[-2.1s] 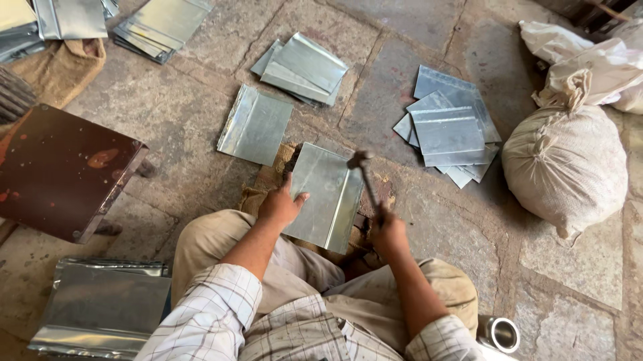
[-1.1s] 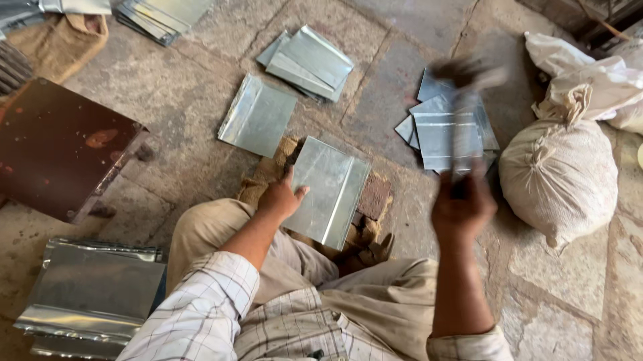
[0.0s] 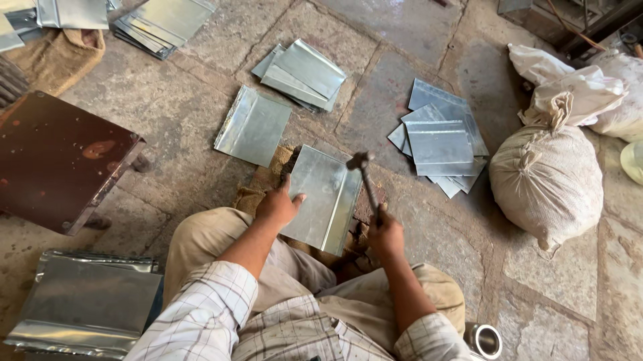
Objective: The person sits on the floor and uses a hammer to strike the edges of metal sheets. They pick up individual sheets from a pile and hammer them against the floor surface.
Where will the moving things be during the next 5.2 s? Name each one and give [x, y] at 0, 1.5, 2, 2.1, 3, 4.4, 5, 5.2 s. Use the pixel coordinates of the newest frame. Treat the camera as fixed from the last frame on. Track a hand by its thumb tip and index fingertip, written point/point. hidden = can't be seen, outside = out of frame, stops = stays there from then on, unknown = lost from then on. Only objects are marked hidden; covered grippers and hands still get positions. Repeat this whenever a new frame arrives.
metal hammer: [367, 185] [468, 127] [371, 193] [400, 168] [541, 120] [441, 146] [360, 196] [452, 141]
ridged metal sheet: [321, 200] [327, 194] [325, 194] [327, 195] [325, 188] [318, 179] [315, 175] [314, 173]
left hand: [305, 196]/[286, 172] [306, 191]/[286, 171] [306, 189]/[287, 170] [306, 189]/[287, 170] [302, 184]/[286, 170] [292, 179]/[285, 182] stops
right hand: [376, 209]/[380, 203] [465, 195]/[461, 199] [378, 226]/[386, 219] [400, 211]/[407, 211] [492, 201]/[485, 198] [426, 205]/[433, 216] [373, 237]/[381, 221] [436, 204]/[439, 219]

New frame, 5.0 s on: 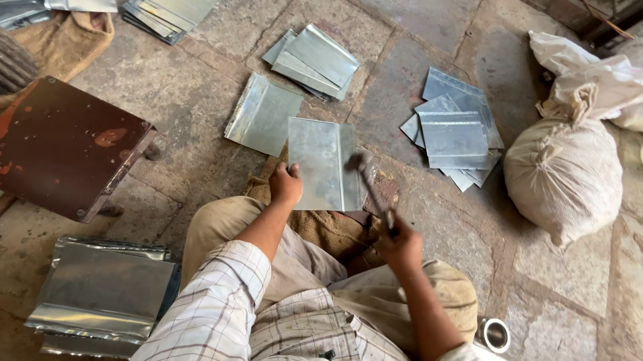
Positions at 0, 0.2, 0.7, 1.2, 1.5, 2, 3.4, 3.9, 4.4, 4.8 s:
metal hammer: [370, 187] [469, 132] [367, 197] [489, 218] [384, 177] [383, 200] [450, 214] [547, 147] [374, 186] [495, 232]
ridged metal sheet: [323, 164] [322, 163] [319, 164] [320, 162] [316, 162] [317, 161] [316, 158] [317, 156] [308, 149] [311, 154]
left hand: [296, 165]/[291, 170] [300, 165]/[290, 169] [307, 171]/[280, 165] [307, 170]/[284, 165] [302, 167]/[282, 165] [302, 167]/[283, 165] [299, 164]/[282, 163] [299, 161]/[283, 159] stops
right hand: [382, 228]/[390, 212] [450, 196]/[452, 211] [377, 229]/[384, 216] [434, 229]/[431, 225] [393, 221]/[404, 204] [393, 236]/[390, 229] [410, 235]/[404, 236] [473, 225]/[482, 222] [386, 230]/[396, 212] [436, 231]/[435, 235]

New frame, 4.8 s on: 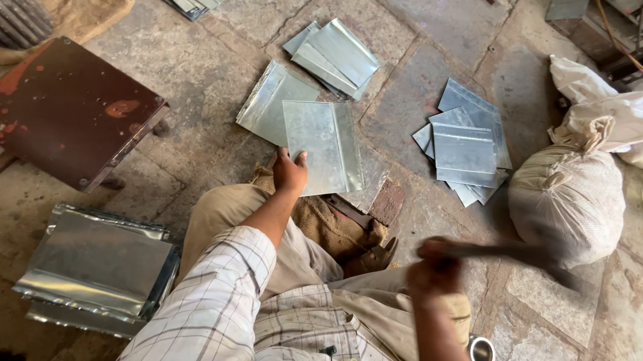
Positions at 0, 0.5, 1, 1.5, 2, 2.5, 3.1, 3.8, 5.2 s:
metal hammer: [502, 252] [504, 162] [378, 210] [386, 218] [389, 231] [402, 240] outside [585, 153] [501, 168]
ridged metal sheet: [321, 147] [322, 149] [314, 142] [309, 143] [345, 188] [313, 163] [317, 143] [326, 144] [328, 145]
left hand: [304, 152]/[288, 147] [303, 151]/[288, 146] [299, 148]/[283, 147] [296, 152]/[282, 144] [299, 152]/[316, 151] [291, 157]/[273, 163] [307, 154]/[277, 148] [316, 156]/[287, 155] [317, 158]/[289, 152]
right hand: [442, 243]/[441, 247] [457, 224]/[464, 224] [383, 251]/[394, 236] [377, 246]/[375, 246] [377, 248]/[375, 251] [392, 256]/[393, 259] [626, 307]/[619, 296] [532, 220]/[519, 220] [459, 228]/[462, 234]

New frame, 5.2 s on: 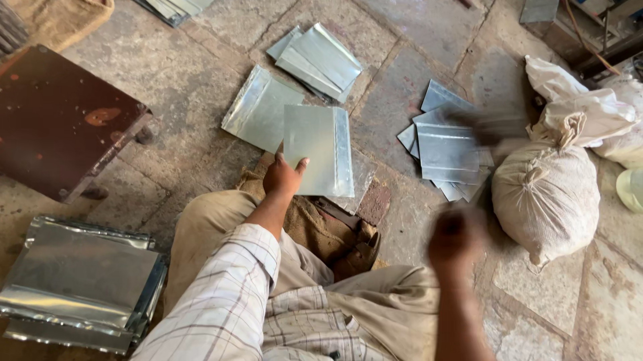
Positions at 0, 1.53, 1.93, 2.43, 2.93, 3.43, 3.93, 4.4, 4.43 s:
metal hammer: [482, 165] [466, 166] [478, 258] [441, 213] [412, 177] [411, 213] [593, 242] [379, 187] [390, 179]
ridged metal sheet: [318, 150] [325, 159] [326, 161] [328, 168] [326, 166] [324, 170] stops
left hand: [308, 163]/[280, 158] [312, 168]/[286, 161] [312, 170]/[286, 162] [312, 174]/[286, 165] stops
right hand: [447, 224]/[449, 230] [453, 199]/[439, 197] [409, 229]/[407, 225] [477, 229]/[471, 224] [408, 217]/[404, 218] [385, 232]/[386, 229] [547, 230]/[529, 221] [387, 220]/[379, 228] [397, 217]/[388, 224]

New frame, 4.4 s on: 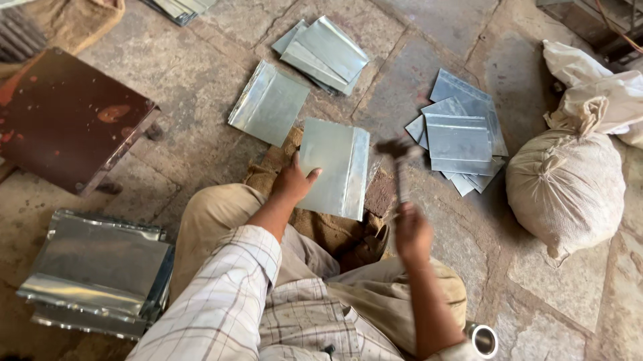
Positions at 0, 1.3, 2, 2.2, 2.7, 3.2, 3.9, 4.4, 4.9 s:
metal hammer: [401, 175] [393, 199] [478, 251] [389, 187] [530, 284] [589, 204] [580, 198] [389, 171] [505, 229]
ridged metal sheet: [332, 168] [330, 178] [328, 182] [330, 182] [330, 186] stops
left hand: [321, 173]/[295, 153] [319, 180]/[292, 157] [319, 177]/[288, 149] [319, 179]/[291, 153] [319, 183]/[292, 156] stops
right hand: [408, 214]/[400, 221] [384, 229]/[382, 226] [408, 228]/[407, 228] [387, 219]/[387, 226] [456, 228]/[454, 218] [545, 210]/[522, 214] [549, 209]/[533, 205] [393, 204]/[392, 202] [467, 225]/[464, 221]

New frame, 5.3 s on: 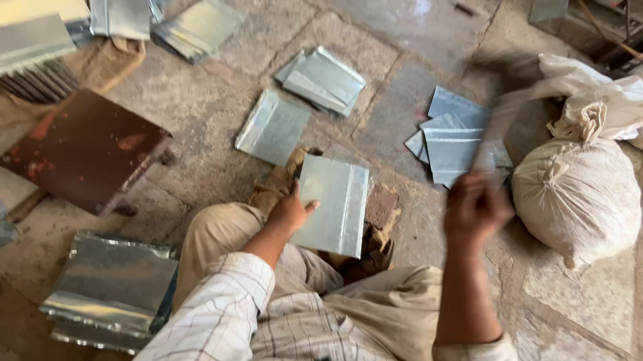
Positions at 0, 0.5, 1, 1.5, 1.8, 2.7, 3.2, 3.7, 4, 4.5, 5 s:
metal hammer: [499, 120] [380, 178] [410, 170] [398, 163] [389, 169] [371, 202] [441, 164] [433, 157] [373, 195] [377, 205] [373, 219]
ridged metal sheet: [331, 206] [329, 204] [331, 206] [331, 208] [329, 205] [324, 199] [323, 200] [320, 194] [319, 191] [315, 182] [308, 176]
left hand: [319, 202]/[294, 178] [318, 203]/[293, 178] [317, 203]/[294, 179] [317, 205]/[292, 180] [315, 200]/[288, 178] [308, 193]/[286, 179] [307, 190]/[286, 179] [302, 185]/[285, 177] [300, 182]/[282, 174] [294, 177]/[280, 172] [286, 173]/[274, 173]
right hand: [473, 185]/[462, 183] [380, 213]/[384, 208] [397, 203]/[394, 205] [389, 202]/[392, 195] [394, 204]/[399, 198] [380, 231]/[383, 224] [425, 208]/[416, 208] [417, 206]/[418, 199] [385, 219]/[391, 217] [387, 235]/[391, 230] [383, 251]/[384, 253]

